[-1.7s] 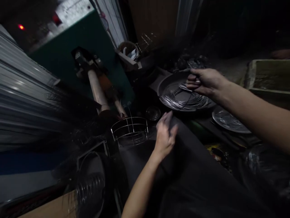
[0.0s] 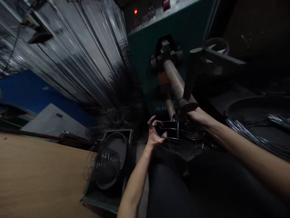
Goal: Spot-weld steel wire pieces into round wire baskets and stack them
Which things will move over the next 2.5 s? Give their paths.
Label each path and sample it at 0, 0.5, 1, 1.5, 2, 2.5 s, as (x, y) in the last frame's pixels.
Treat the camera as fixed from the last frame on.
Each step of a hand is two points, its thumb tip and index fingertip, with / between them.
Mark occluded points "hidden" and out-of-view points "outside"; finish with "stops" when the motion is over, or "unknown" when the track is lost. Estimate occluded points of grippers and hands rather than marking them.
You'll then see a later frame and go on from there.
round wire basket: (180, 137) (181, 136) (237, 210) (210, 191) (216, 195) (212, 192)
left hand: (168, 132)/(155, 117) (167, 132)/(158, 117) (196, 180)/(177, 146) (231, 164)/(225, 160) (214, 157)/(210, 158) (210, 203)/(207, 183)
right hand: (175, 108)/(181, 111) (179, 104)/(185, 106) (263, 154)/(248, 147) (189, 127)/(184, 124) (212, 143)/(199, 126) (206, 173)/(210, 178)

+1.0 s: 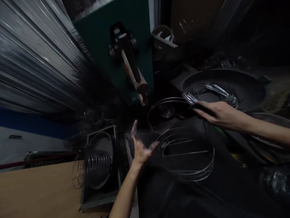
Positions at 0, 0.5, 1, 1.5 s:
round wire basket: (187, 153) (174, 148) (176, 150) (173, 148)
left hand: (160, 144)/(143, 125) (178, 125)/(178, 124) (168, 124)/(169, 126) (173, 156)/(171, 144)
right hand: (192, 112)/(188, 110) (155, 108)/(152, 107) (170, 115)/(161, 105) (165, 137)/(171, 140)

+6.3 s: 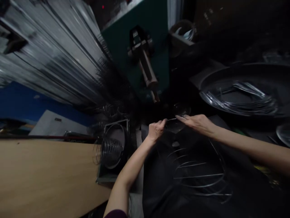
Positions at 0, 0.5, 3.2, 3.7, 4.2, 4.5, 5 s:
round wire basket: (198, 170) (188, 163) hidden (167, 116) (154, 114) (152, 114) (151, 114)
short steel wire piece: hidden hidden hidden hidden hidden (169, 105) (162, 103)
left hand: (163, 125)/(167, 120) (152, 108)/(155, 108) unknown
right hand: (188, 119)/(176, 117) (176, 106)/(165, 101) (258, 114)/(246, 115) unknown

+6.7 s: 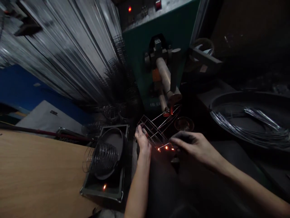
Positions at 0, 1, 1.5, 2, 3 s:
round wire basket: (157, 130) (174, 145) (166, 132) (162, 132) (159, 129)
left hand: (139, 124)/(142, 125) (148, 138)/(152, 140) (148, 133)/(153, 135) (145, 130)/(148, 131) (142, 123)/(146, 123)
right hand: (170, 139)/(172, 142) (190, 169)/(186, 166) unknown

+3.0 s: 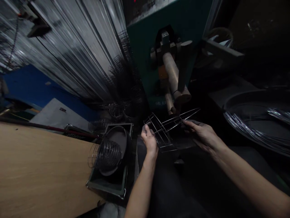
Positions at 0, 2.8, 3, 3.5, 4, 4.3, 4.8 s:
round wire basket: hidden (82, 171) (61, 175) (186, 184) (216, 172) (221, 173) (221, 173)
left hand: (146, 123)/(150, 123) (91, 157)/(93, 160) (64, 161)/(72, 160) (139, 144)/(143, 151) (167, 150)/(166, 151) (157, 143)/(155, 143) outside

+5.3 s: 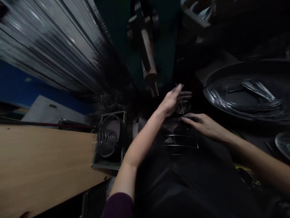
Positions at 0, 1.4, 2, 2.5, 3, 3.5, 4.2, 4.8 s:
round wire basket: (180, 139) (155, 108) (153, 105) (157, 108) (157, 110) stops
curved steel wire: (181, 104) (162, 99) (164, 98) (159, 103) (160, 101) (160, 101) (160, 101) hidden
curved steel wire: hidden hidden hidden hidden hidden (280, 93) (185, 89) (157, 97)
left hand: (177, 84)/(185, 84) (155, 112)/(141, 97) (154, 109)/(139, 92) (152, 107)/(143, 93) (141, 132)/(135, 124) (252, 124)/(252, 113) (149, 112)/(140, 98) (147, 110)/(134, 98)
right hand: (180, 120)/(178, 122) (150, 89)/(158, 90) (149, 89)/(157, 89) (160, 83)/(158, 86) unknown

